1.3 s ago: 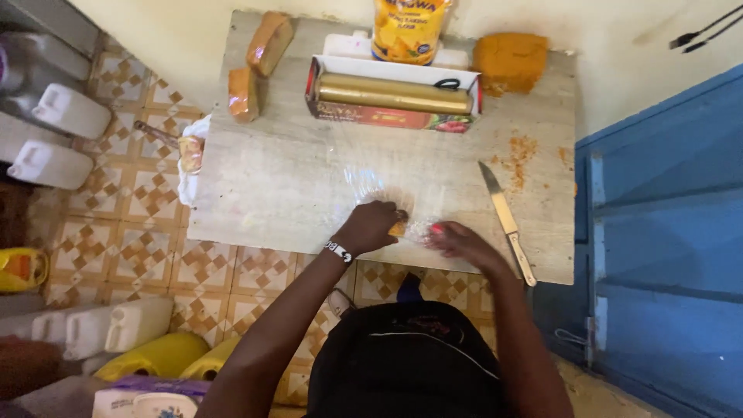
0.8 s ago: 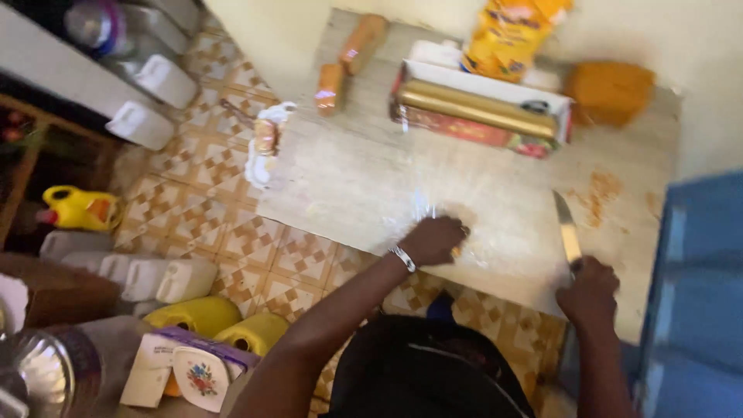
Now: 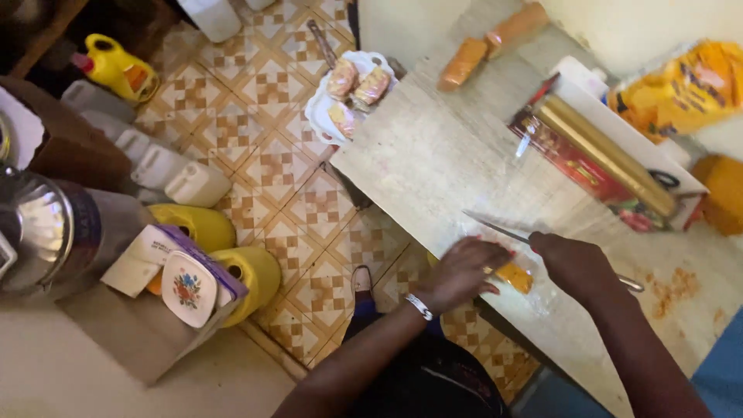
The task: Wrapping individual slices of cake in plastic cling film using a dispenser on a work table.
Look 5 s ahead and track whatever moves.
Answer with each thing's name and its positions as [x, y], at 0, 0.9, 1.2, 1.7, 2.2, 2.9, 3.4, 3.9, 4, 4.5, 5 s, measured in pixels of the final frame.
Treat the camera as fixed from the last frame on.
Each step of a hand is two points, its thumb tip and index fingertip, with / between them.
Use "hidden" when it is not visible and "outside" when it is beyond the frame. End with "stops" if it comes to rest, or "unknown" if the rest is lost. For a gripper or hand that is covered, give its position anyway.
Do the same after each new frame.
yellow cake slice: [512, 276] [509, 266] [505, 269] [516, 272] [502, 272] [484, 285] [449, 265] [389, 250] [381, 250] [383, 239] [415, 266]
kitchen knife: [548, 247] [654, 339] [633, 316] stops
sheet of clear cling film: [522, 238] [541, 238] [536, 241] [541, 247] [527, 245] [488, 280] [451, 260] [389, 247] [381, 246] [383, 236] [416, 262]
left hand: [498, 290]/[511, 256] [489, 277]/[491, 250] [466, 247]/[468, 235] [490, 304]/[497, 279] [463, 287]/[481, 248] [479, 284]/[478, 256] [420, 254]/[450, 226] [352, 243]/[390, 214] [348, 244]/[381, 216] [358, 232]/[383, 210] [385, 250]/[416, 223]
right hand: [544, 253]/[553, 258] [645, 343]/[657, 325] [576, 313]/[624, 307] [496, 320]/[539, 303] [494, 308]/[516, 288] [495, 322]/[512, 286] [452, 305]/[493, 264] [408, 282]/[458, 246] [397, 279]/[446, 242] [383, 291]/[424, 263] [460, 302]/[502, 237]

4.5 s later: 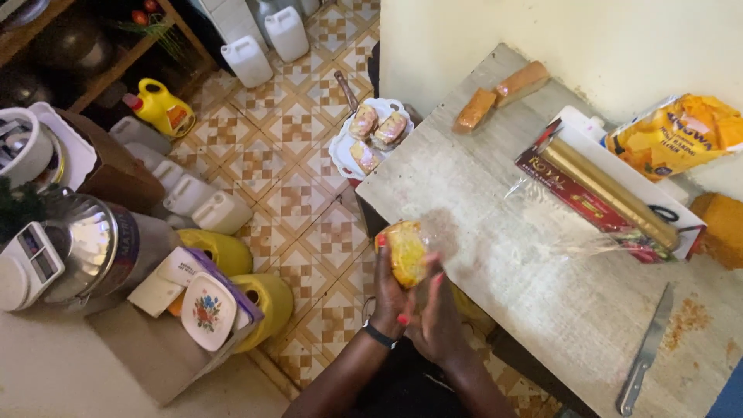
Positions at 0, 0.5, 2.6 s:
yellow cake slice: [405, 252] [434, 276] [537, 55]
sheet of clear cling film: [405, 250] [434, 272] [537, 55]
left hand: [382, 247]/[403, 230] [407, 262]/[433, 241] [524, 124]/[523, 103]
right hand: [405, 299]/[443, 269] [475, 303]/[510, 252] [599, 370]/[631, 356]

